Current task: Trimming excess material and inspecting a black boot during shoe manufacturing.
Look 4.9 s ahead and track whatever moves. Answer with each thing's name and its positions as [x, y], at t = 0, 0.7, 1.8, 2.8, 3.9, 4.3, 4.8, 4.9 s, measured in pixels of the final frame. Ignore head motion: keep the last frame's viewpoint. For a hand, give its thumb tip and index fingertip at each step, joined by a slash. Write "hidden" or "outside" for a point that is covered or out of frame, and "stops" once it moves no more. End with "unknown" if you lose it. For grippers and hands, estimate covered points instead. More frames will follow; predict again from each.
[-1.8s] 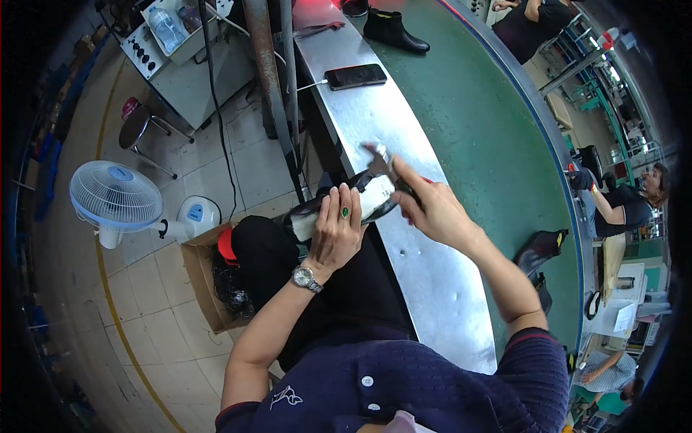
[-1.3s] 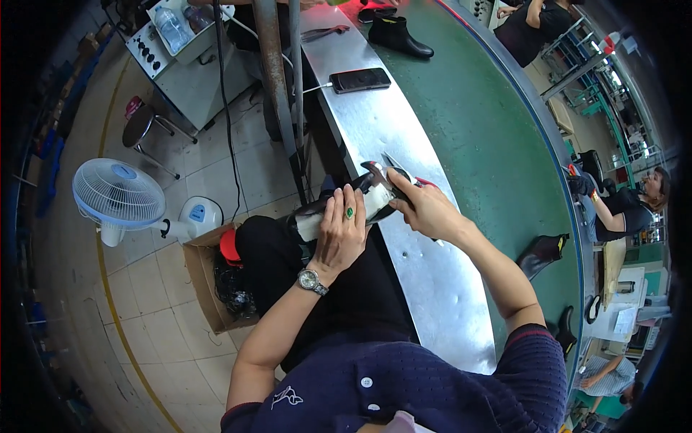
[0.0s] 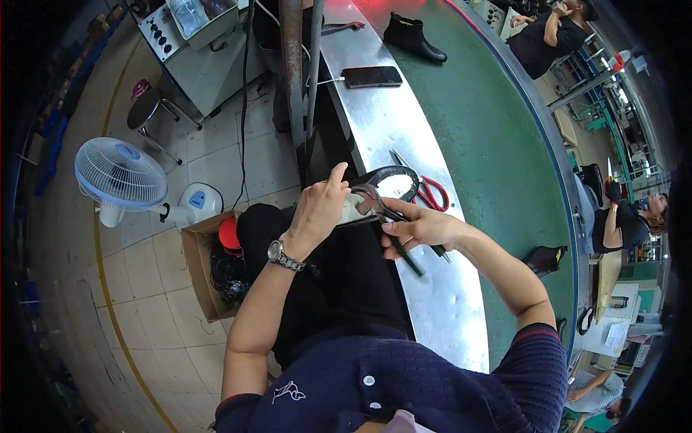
black ankle boot: [362, 197] [351, 202] [356, 195] [353, 193] [311, 260] [317, 258] stops
green-handled lasting pliers: [395, 222] [390, 177] [364, 197] [341, 194] [332, 257] [324, 273] [327, 267] [318, 261]
left hand: [347, 195]/[341, 166] [347, 217]/[348, 189] [350, 214]/[352, 204] [323, 229]/[317, 196] [292, 272]/[286, 270] [300, 280]/[289, 264] [306, 250]/[312, 234] [306, 254]/[311, 238]
right hand: [384, 226]/[373, 209] [393, 204]/[389, 161] [375, 217]/[363, 174] [349, 219]/[343, 172] [349, 278]/[326, 241] [348, 288]/[313, 258] [356, 278]/[321, 255] [354, 260]/[310, 246]

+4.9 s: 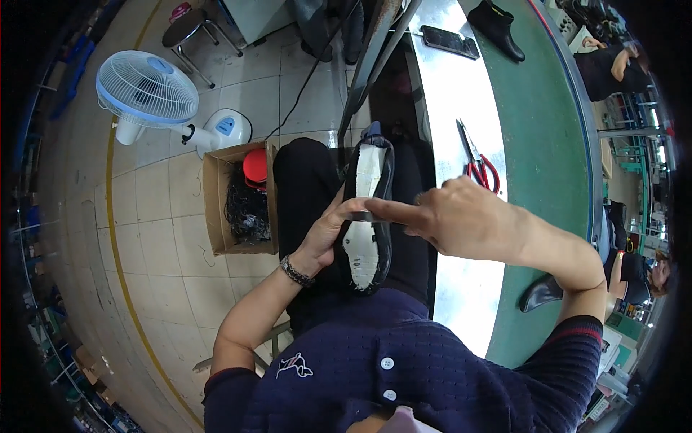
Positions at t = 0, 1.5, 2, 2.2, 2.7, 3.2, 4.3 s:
black ankle boot: [368, 213] [366, 212] [364, 215] [367, 213] [366, 213] [369, 209] [341, 189]
green-handled lasting pliers: [378, 216] [369, 200] [390, 224] [407, 237] [374, 249] [341, 234] [325, 269]
left hand: [358, 204]/[360, 187] [365, 221]/[363, 191] [330, 221]/[355, 203] [327, 222]/[358, 208] [334, 227]/[352, 217] [363, 243]/[357, 209] [334, 247]/[343, 241]
right hand: [418, 225]/[374, 197] [394, 219]/[357, 182] [414, 238]/[381, 206] [411, 249]/[365, 242] [414, 235]/[359, 234] [385, 245]/[337, 211] [377, 286]/[340, 253]

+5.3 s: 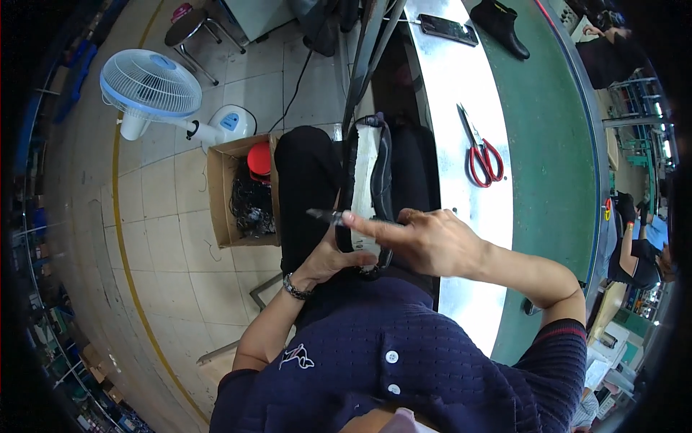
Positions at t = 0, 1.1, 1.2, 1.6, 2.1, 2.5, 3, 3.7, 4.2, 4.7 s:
black ankle boot: [369, 195] [399, 186] [401, 193] [408, 213] [412, 223] [399, 226] [511, 222] [483, 215] [567, 187] [566, 207]
green-handled lasting pliers: [348, 222] [445, 243] [433, 252] [423, 278] [415, 268] [418, 269] [466, 220] [462, 233] stops
left hand: [371, 262]/[365, 215] [378, 255]/[353, 160] [370, 263]/[353, 162] [390, 210]/[375, 182] [397, 219]/[374, 193] [354, 167]/[391, 203] [415, 147]/[437, 200] [387, 146]/[412, 151] [394, 126]/[458, 148] [422, 208]/[459, 135]
right hand: [388, 249]/[351, 215] [439, 249]/[434, 231] [432, 244]/[419, 250] [412, 258]/[415, 289] [409, 277]/[436, 290] [418, 273]/[422, 284] [468, 241]/[478, 213] [427, 257]/[430, 224] [470, 260]/[488, 202] [450, 256]/[456, 201]

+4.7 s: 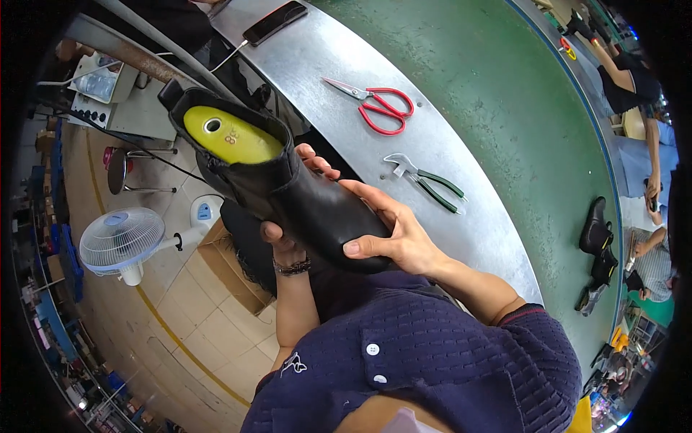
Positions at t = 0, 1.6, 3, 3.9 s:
black ankle boot: [276, 184] [416, 110] [518, 107] [521, 119]
left hand: [263, 243]/[282, 136] [339, 213]/[327, 139] [344, 224]/[343, 191] [320, 214]/[320, 189]
right hand: [347, 251]/[341, 184] [440, 162]/[429, 136] [485, 142]/[489, 140] outside

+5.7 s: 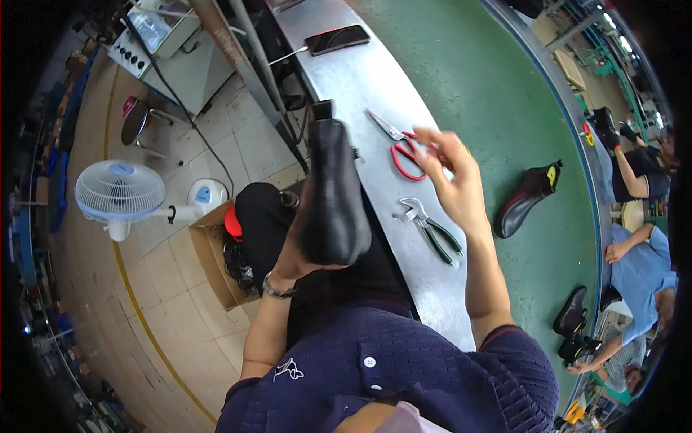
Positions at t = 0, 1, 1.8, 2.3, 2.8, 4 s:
black ankle boot: [332, 189] [279, 241] [276, 230] [277, 235] [284, 238] [289, 239]
green-handled lasting pliers: [430, 228] [370, 223] [322, 209] [318, 207] [281, 162] [268, 190]
left hand: [343, 265]/[311, 192] [284, 221]/[295, 210] [263, 190]/[272, 188] [270, 201]/[268, 185] [270, 213]/[272, 189] [266, 202]/[253, 192]
right hand: [417, 161]/[419, 136] [353, 233]/[351, 205] [308, 217]/[306, 183] [320, 222]/[310, 183] [307, 192]/[274, 144] [303, 203]/[264, 166]

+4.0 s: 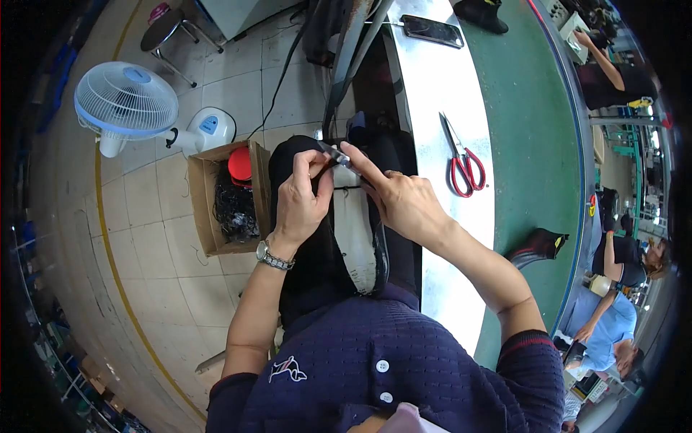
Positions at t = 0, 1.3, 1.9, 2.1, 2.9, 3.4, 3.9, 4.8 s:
black ankle boot: [357, 227] [353, 222] [355, 225] [360, 226] [349, 221] [401, 194] [413, 149] [403, 164]
green-handled lasting pliers: [351, 168] [438, 195] [438, 195] [438, 195] [438, 195] [470, 211] [504, 227] [482, 183]
red-handled scissors: [462, 159] [411, 264] [409, 255] [441, 217] [464, 151] stops
left hand: [330, 174]/[319, 158] [342, 202]/[319, 174] [341, 193]/[334, 167] [335, 188]/[334, 179] [331, 230]/[305, 243] [421, 222]/[413, 200] [419, 130]/[410, 122] [405, 189]/[416, 137]
right hand: [373, 190]/[353, 138] [435, 299]/[398, 275] [392, 269]/[400, 281] [425, 226]/[432, 232] [443, 192]/[454, 178] [452, 211]/[455, 201] [464, 225]/[464, 201] [435, 201]/[442, 162]

